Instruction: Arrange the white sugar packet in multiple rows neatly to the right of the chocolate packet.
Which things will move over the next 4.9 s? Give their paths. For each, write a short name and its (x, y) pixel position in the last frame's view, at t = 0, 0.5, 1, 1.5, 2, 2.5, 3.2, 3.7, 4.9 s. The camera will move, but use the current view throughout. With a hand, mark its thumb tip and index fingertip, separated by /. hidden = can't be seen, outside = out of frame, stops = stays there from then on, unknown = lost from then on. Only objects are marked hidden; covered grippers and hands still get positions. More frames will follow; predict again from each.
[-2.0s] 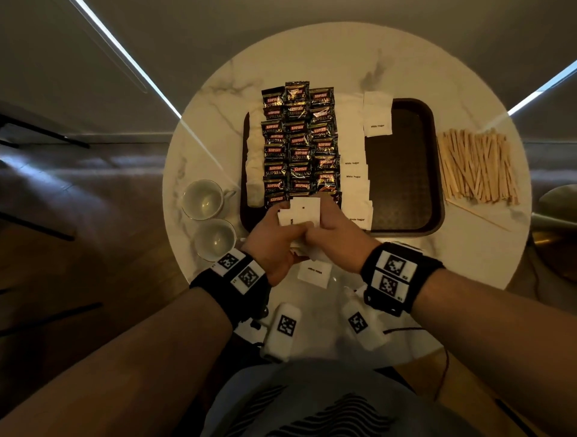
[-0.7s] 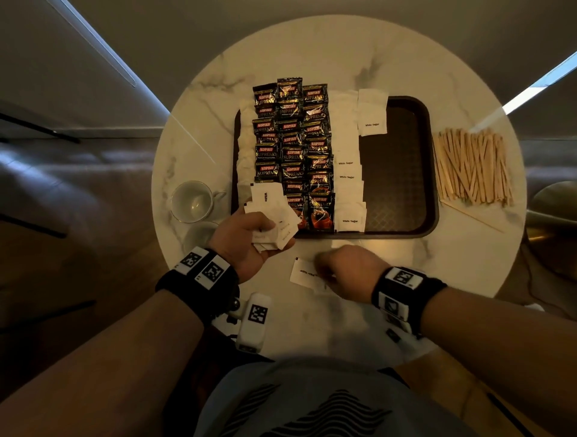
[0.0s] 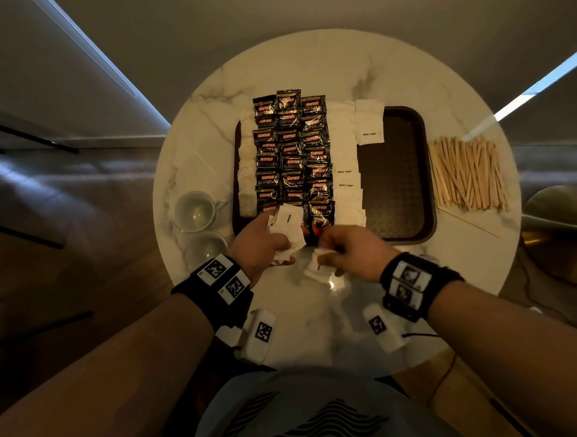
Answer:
stack of white sugar packets: (286, 231) (314, 215) (312, 176) (305, 168) (309, 168) (297, 189) (300, 178) stops
white sugar packet: (320, 264) (339, 202) (326, 159) (341, 158) (367, 138) (370, 141) (368, 136) hidden hidden
white sugar packet: hidden hidden hidden hidden hidden hidden (322, 176) (375, 132) (377, 147)
left hand: (287, 246)/(292, 215) (324, 213)/(319, 195) (321, 186)/(308, 160) (317, 173)/(306, 157) (318, 171)/(306, 161) (305, 192)/(294, 178) (306, 178)/(298, 166) (312, 170)/(305, 165) (311, 170)/(303, 170)
right hand: (319, 258)/(320, 251) (331, 205)/(333, 188) (350, 166)/(356, 167) (349, 165)/(348, 157) (377, 146)/(381, 136) (381, 139)/(385, 132) (367, 132)/(368, 141) (375, 149)/(377, 150) (389, 147)/(390, 142)

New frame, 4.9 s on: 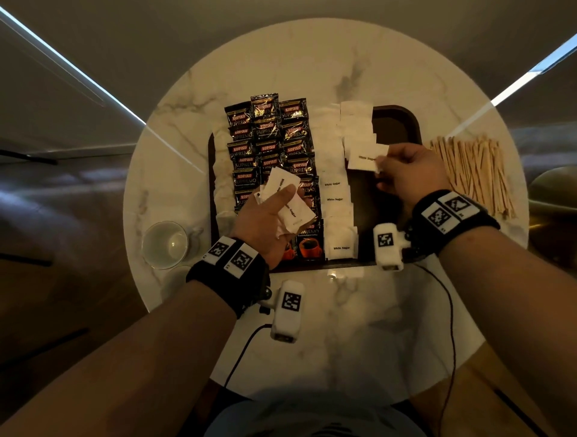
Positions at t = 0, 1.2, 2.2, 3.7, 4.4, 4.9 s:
stack of white sugar packets: (286, 201) (276, 211) (277, 217) (301, 231) (286, 241) (283, 246)
white sugar packet: hidden (301, 218) (368, 167) (360, 175) hidden hidden
white sugar packet: hidden hidden hidden (333, 202) (372, 178) (364, 181)
left hand: (293, 191)/(286, 187) (288, 219)/(277, 203) (287, 213)/(280, 207) (317, 216)/(311, 208) (286, 240)/(292, 221) (286, 243)/(288, 227)
right hand: (380, 156)/(381, 151) (381, 154)/(382, 147) (379, 168)/(380, 169) (321, 213)/(323, 206) (385, 181)/(387, 159) (376, 181)/(388, 165)

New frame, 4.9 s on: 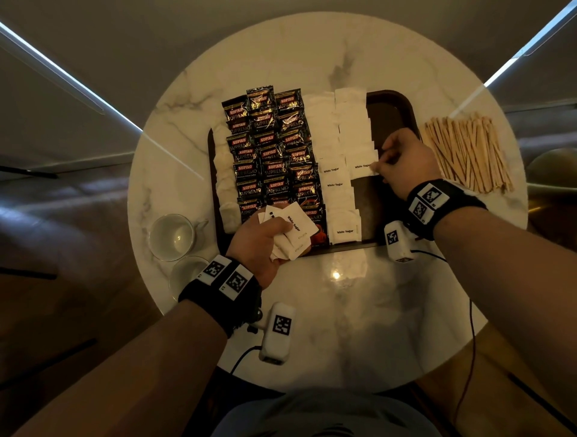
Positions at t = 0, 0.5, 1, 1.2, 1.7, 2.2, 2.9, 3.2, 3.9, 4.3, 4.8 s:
stack of white sugar packets: (288, 231) (286, 211) (303, 214) (298, 218) (295, 226) (292, 208) (292, 220) (287, 226) (301, 208) (310, 211) (312, 219)
white sugar packet: (298, 222) (305, 198) (330, 192) (378, 169) (365, 176) hidden hidden hidden hidden hidden hidden
white sugar packet: hidden hidden hidden hidden hidden (322, 210) (373, 185) (367, 187) (362, 185) hidden hidden
white sugar packet: hidden hidden hidden hidden hidden hidden hidden hidden (323, 196) (348, 193) (380, 193)
left hand: (290, 228)/(291, 213) (297, 206)/(288, 193) (314, 204)/(306, 194) (305, 210)/(302, 198) (298, 227)/(295, 211) (309, 205)/(296, 193) (300, 221)/(295, 208) (293, 228)/(290, 214) (315, 210)/(308, 198) (324, 196)/(325, 196) (314, 207)/(320, 205)
right hand: (374, 164)/(385, 147) (337, 170)/(343, 174) (335, 200)/(334, 192) (382, 174)/(386, 165) (368, 178)/(382, 163) (333, 197)/(342, 202) (385, 184)/(389, 181) (377, 184)/(384, 181) (361, 173)/(361, 179) (347, 203)/(347, 199) (391, 190)/(392, 186)

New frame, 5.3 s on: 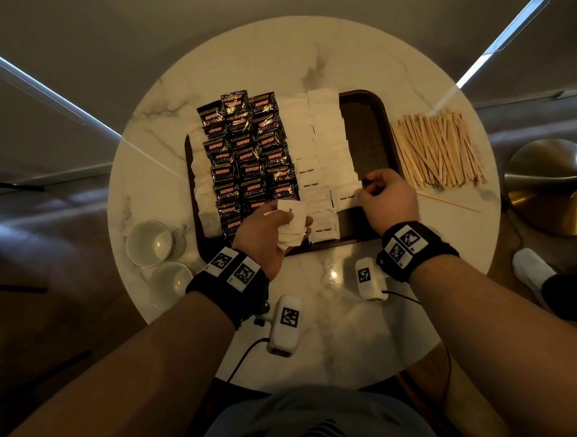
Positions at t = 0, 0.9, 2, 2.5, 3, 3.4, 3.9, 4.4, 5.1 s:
stack of white sugar packets: (290, 222) (303, 236) (295, 233) (300, 231) (306, 235) (306, 235) (306, 234) (301, 225) hidden
white sugar packet: hidden (338, 207) (349, 211) hidden hidden hidden hidden hidden hidden
white sugar packet: hidden hidden hidden (330, 219) (358, 216) (354, 221) (355, 223) hidden hidden
white sugar packet: hidden hidden hidden hidden hidden hidden (323, 230) (340, 221) (352, 224)
left hand: (289, 218)/(293, 207) (313, 220)/(310, 215) (301, 232)/(292, 217) (327, 231)/(318, 215) (319, 248)/(316, 208) (319, 248)/(316, 211) (321, 238)/(315, 211) (327, 237)/(319, 218) (298, 225)/(304, 224)
right hand: (360, 188)/(367, 176) (333, 214)/(332, 203) (358, 200)/(367, 184) (327, 227)/(324, 207) (367, 206)/(366, 200) (362, 216)/(367, 199) (359, 204)/(362, 199) (351, 213)/(346, 202) (361, 222)/(367, 207)

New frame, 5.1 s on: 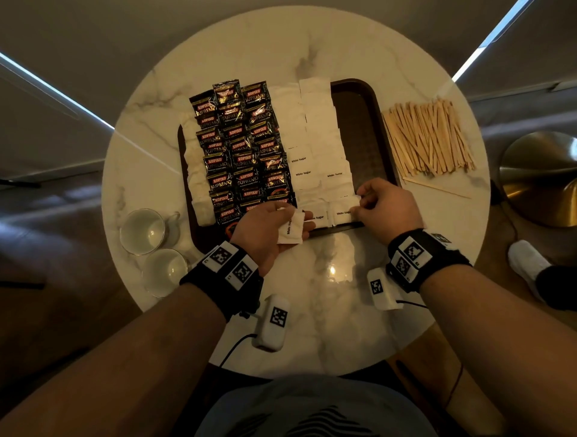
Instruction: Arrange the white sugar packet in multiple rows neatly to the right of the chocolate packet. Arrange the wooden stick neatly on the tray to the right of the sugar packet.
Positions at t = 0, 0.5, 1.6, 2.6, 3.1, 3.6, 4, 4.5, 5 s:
white sugar packet: (291, 227) (310, 216) (315, 216) (314, 214) (314, 214) (314, 214) (314, 214) (314, 214) hidden
bundle of wooden stir sticks: (428, 138) (428, 138) (428, 138) (428, 138) (428, 138) (424, 128) (419, 131) (438, 132) (485, 98)
left hand: (290, 212)/(295, 211) (315, 219)/(309, 207) (295, 237)/(309, 219) (319, 268)/(318, 251) (413, 189)/(409, 161) (404, 170)/(401, 146) (401, 172)/(404, 144) (405, 174)/(414, 144) (439, 111)/(412, 99)
right hand: (352, 209)/(358, 194) (326, 207)/(324, 209) (334, 213)/(335, 209) (486, 258)/(495, 260) (462, 152)/(483, 136) (415, 137)/(452, 115) (420, 133)/(441, 119) (432, 133)/(445, 130) (469, 102)/(461, 99)

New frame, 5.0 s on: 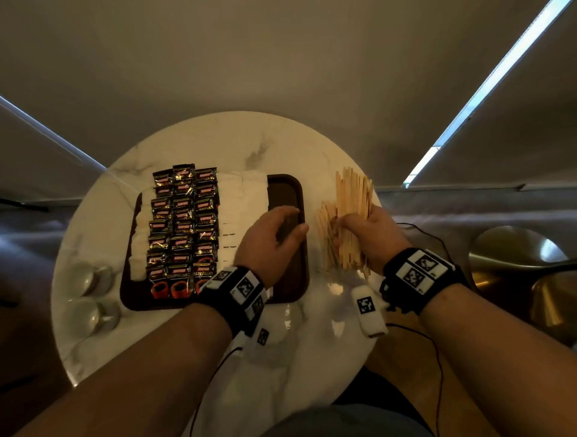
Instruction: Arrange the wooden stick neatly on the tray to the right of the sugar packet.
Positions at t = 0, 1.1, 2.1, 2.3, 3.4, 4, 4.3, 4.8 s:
bundle of wooden stir sticks: (352, 216) (200, 239) (218, 225) (210, 223) hidden (230, 210) (268, 221) (284, 202)
left hand: (306, 224)/(298, 208) (220, 235)/(198, 209) (239, 229)/(226, 201) (240, 225)/(222, 210) (243, 224)/(243, 216) (252, 209)/(249, 213) (284, 215)/(276, 222) (283, 199)/(273, 201)
right hand: (339, 217)/(336, 213) (228, 233)/(204, 241) (233, 229)/(215, 228) (233, 226)/(216, 225) (211, 216)/(202, 192) (264, 215)/(243, 228) (289, 215)/(280, 220) (283, 191)/(289, 202)

